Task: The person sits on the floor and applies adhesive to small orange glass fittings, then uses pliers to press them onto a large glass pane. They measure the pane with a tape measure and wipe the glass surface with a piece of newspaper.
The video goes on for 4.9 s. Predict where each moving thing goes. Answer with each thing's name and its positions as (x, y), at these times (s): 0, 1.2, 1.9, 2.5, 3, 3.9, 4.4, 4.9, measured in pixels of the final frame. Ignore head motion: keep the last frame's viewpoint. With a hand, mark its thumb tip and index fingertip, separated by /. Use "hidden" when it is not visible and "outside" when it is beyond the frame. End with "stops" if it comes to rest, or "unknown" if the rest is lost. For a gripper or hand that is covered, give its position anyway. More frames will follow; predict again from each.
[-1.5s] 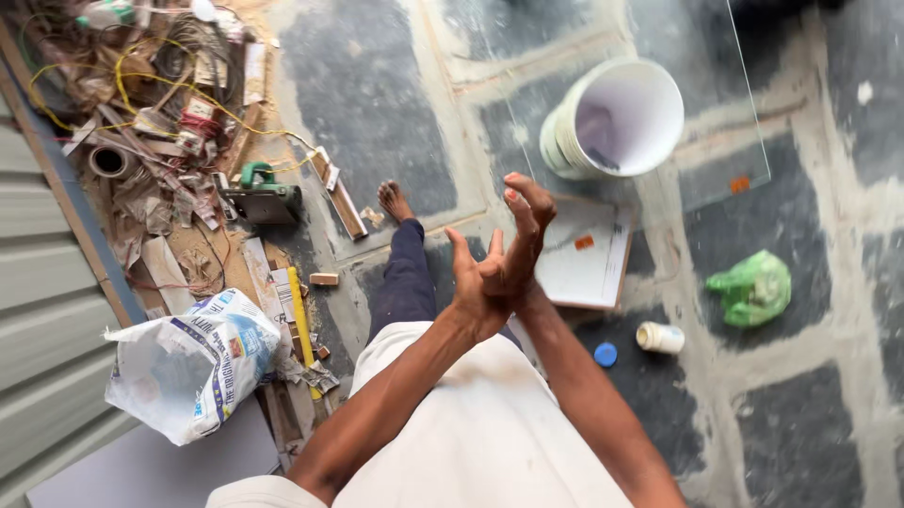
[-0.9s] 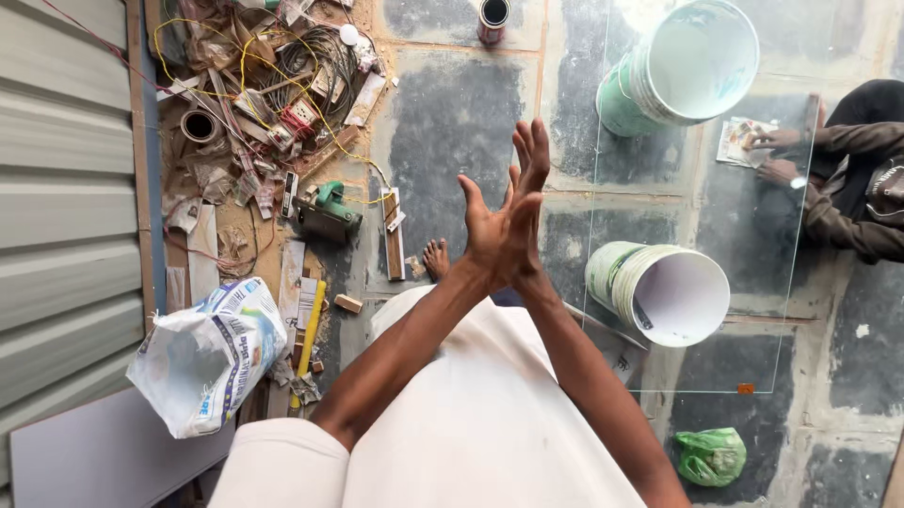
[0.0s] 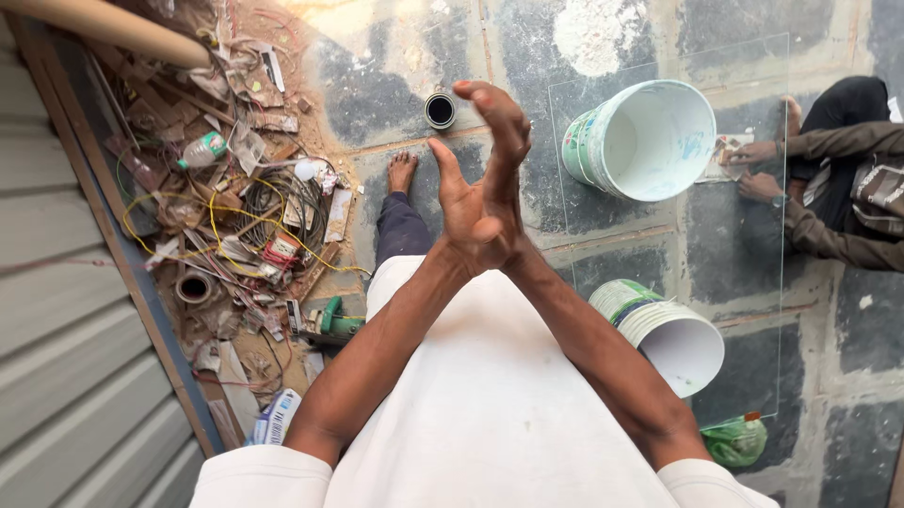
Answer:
left hand: (424, 156)/(521, 129) (570, 176)/(622, 92) (548, 101)/(623, 151) (522, 133)/(599, 212) (541, 121)/(602, 191) (597, 304)/(680, 183) (609, 243)/(664, 159) (590, 61)/(681, 111)
right hand: (503, 227)/(493, 97) (644, 166)/(686, 21) (583, 177)/(679, 90) (573, 194)/(668, 133) (659, 285)/(672, 193) (583, 245)/(547, 190) (579, 221)/(539, 178) (581, 249)/(605, 231)

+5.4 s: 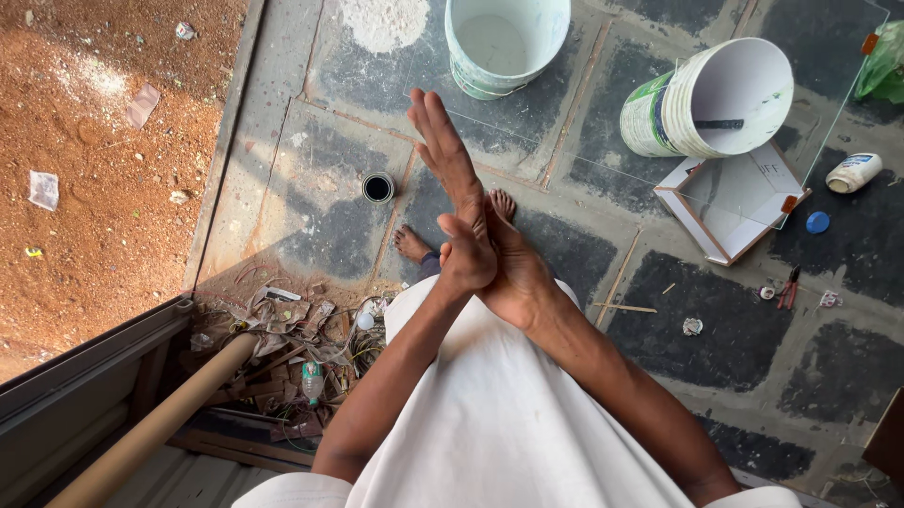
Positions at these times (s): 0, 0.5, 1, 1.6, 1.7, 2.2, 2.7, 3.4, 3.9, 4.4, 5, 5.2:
small open red tin can: (377, 188) (377, 188) (377, 188) (377, 188) (377, 188) (377, 188) (377, 188) (415, 178) (462, 157) (505, 175) (535, 182) (506, 182)
left hand: (472, 216)/(462, 170) (462, 280)/(451, 214) (517, 239)/(497, 189) (487, 177)/(521, 152) (481, 172)/(519, 149) (447, 195)/(445, 194) (408, 211)/(376, 221) (431, 185)/(402, 170) (478, 171)/(441, 144) (511, 191)/(495, 152) (539, 202)/(525, 157) (512, 202)/(494, 159)
right hand: (491, 202)/(461, 196) (524, 248)/(485, 195) (524, 244)/(502, 232) (539, 220)/(555, 208) (540, 218)/(547, 208) (537, 193)/(519, 190) (490, 193)/(488, 194) (449, 198)/(438, 186) (492, 133)/(504, 126) (518, 185)/(511, 183) (715, 153)/(743, 140) (740, 174)/(752, 171)

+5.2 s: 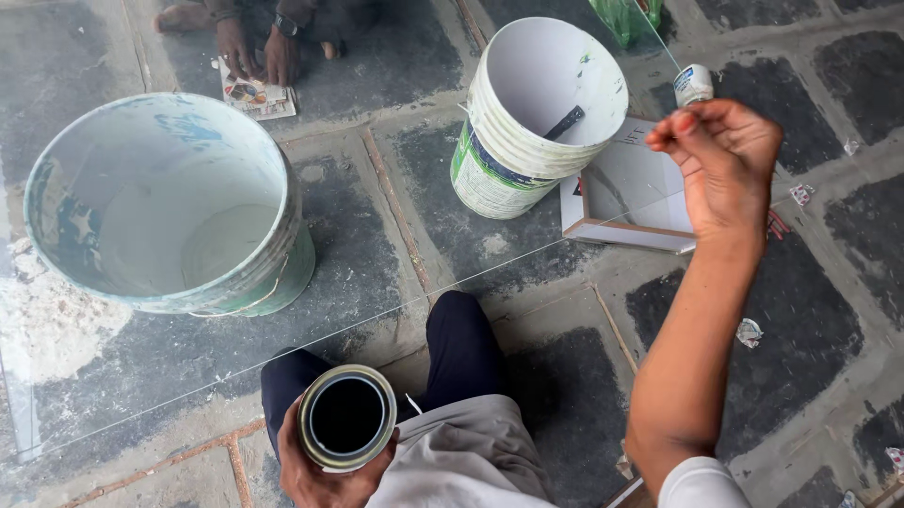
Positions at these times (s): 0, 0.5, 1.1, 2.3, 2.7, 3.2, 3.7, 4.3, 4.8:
small open red tin can: (347, 418) outside outside outside stops
folded piece of newspaper with colour print: hidden hidden hidden hidden outside hidden hidden outside (286, 29)
left hand: (389, 435)/(299, 398) (284, 499)/(189, 497) (276, 505)/outside outside outside (354, 402)/(335, 387) (469, 323)/(461, 299) (226, 312)/(188, 303) (183, 372)/(145, 381)
right hand: (661, 118)/(671, 102) (484, 147)/(504, 149) outside unknown

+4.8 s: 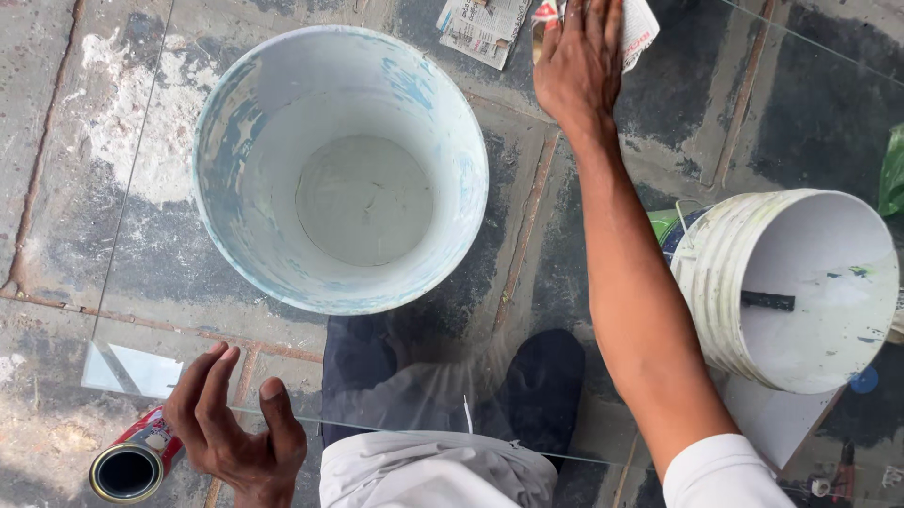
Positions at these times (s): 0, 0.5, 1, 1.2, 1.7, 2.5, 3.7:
folded piece of newspaper with colour print: (596, 28) (589, 253) (611, 226) (528, 283) (756, 182) outside (617, 352)
left hand: (267, 375)/(229, 355) (340, 453)/(314, 423) (270, 418)/(231, 395) (201, 405)/(147, 392) (132, 400)/(125, 373) (167, 395)/(184, 337) (191, 457)/(216, 406)
right hand: (550, 23)/outside (560, 248)/(575, 246) (579, 203)/(626, 157) (493, 287)/(519, 220) (706, 171)/(766, 147) (244, 58)/outside (598, 343)/(629, 301)

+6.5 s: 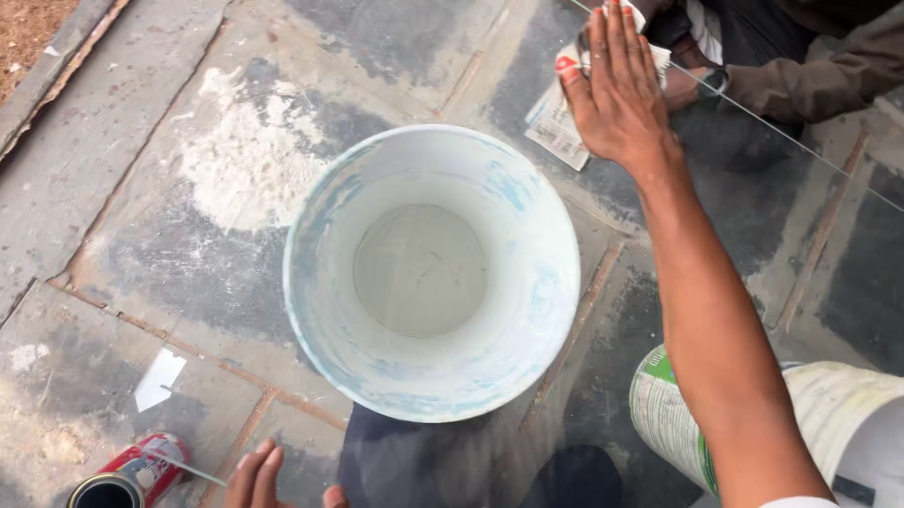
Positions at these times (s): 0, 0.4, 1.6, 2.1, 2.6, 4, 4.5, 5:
folded piece of newspaper with colour print: (610, 59) (357, 66) (843, 295) (561, 201) outside (314, 308) outside (355, 97)
left hand: (323, 471)/(266, 451) (358, 478)/(320, 440) unknown
right hand: (570, 68)/(602, 9) (321, 127)/(322, 48) (823, 269)/(868, 269) (528, 228)/(565, 173) outside (272, 366)/(281, 289) outside (314, 134)/(333, 56)

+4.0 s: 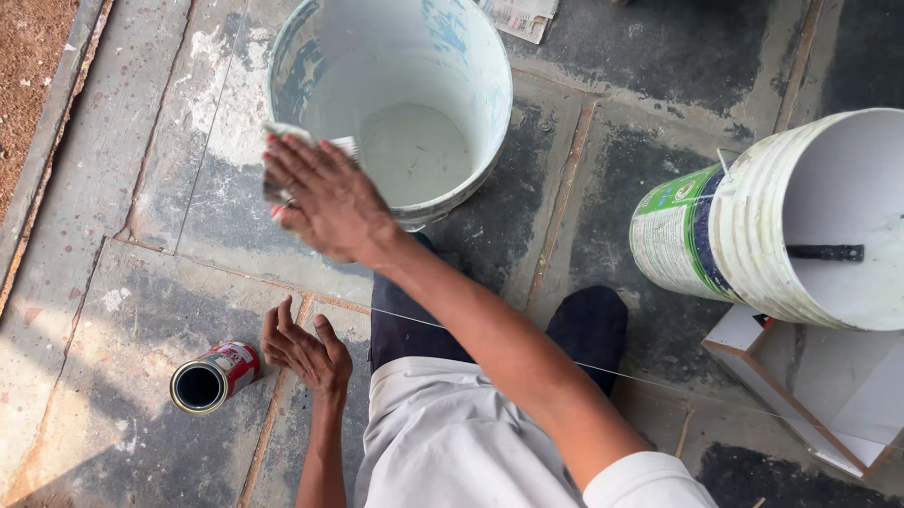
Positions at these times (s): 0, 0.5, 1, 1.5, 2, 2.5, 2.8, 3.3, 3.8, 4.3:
folded piece of newspaper with colour print: (305, 167) outside outside (403, 368) (615, 354) (723, 459) outside hidden hidden hidden
left hand: (319, 318)/(288, 304) (301, 346)/(277, 331) (306, 330)/(292, 315) (382, 341)/(378, 310) (591, 364)/(593, 353) (671, 481)/(733, 476) (626, 497)/(659, 480) outside outside outside
right hand: (282, 214)/(275, 156) outside (270, 22)/outside (440, 352)/(417, 326) (661, 370)/(642, 304) outside/(739, 442) outside (571, 491)/(578, 480) (575, 486)/(582, 477) (578, 487)/(583, 478)

